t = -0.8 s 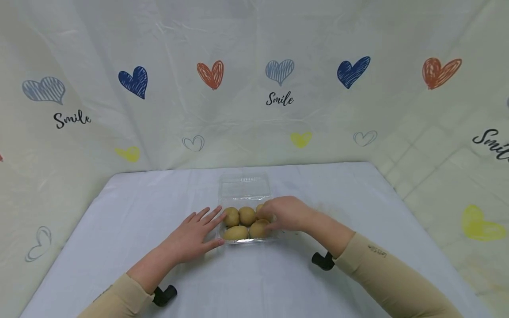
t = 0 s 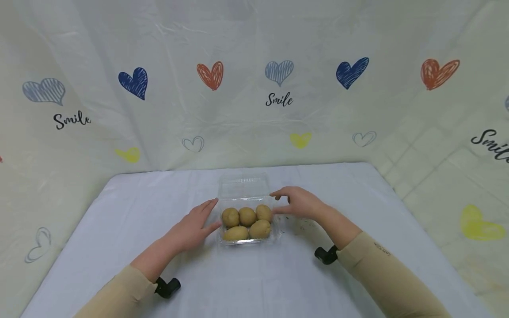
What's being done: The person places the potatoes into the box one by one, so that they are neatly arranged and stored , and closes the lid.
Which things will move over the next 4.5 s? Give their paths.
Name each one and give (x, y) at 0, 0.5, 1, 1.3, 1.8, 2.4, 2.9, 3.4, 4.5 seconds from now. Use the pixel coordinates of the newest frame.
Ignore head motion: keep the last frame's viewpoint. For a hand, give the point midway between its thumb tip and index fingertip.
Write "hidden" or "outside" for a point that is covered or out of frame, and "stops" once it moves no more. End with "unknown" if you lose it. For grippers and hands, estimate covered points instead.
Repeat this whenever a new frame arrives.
left hand: (226, 212) (224, 205) (226, 200) (227, 199) (226, 197) (224, 212) (223, 222) (221, 234) (226, 225)
right hand: (278, 206) (279, 200) (277, 197) (276, 196) (279, 192) (287, 204) (287, 211) (287, 223) (283, 221)

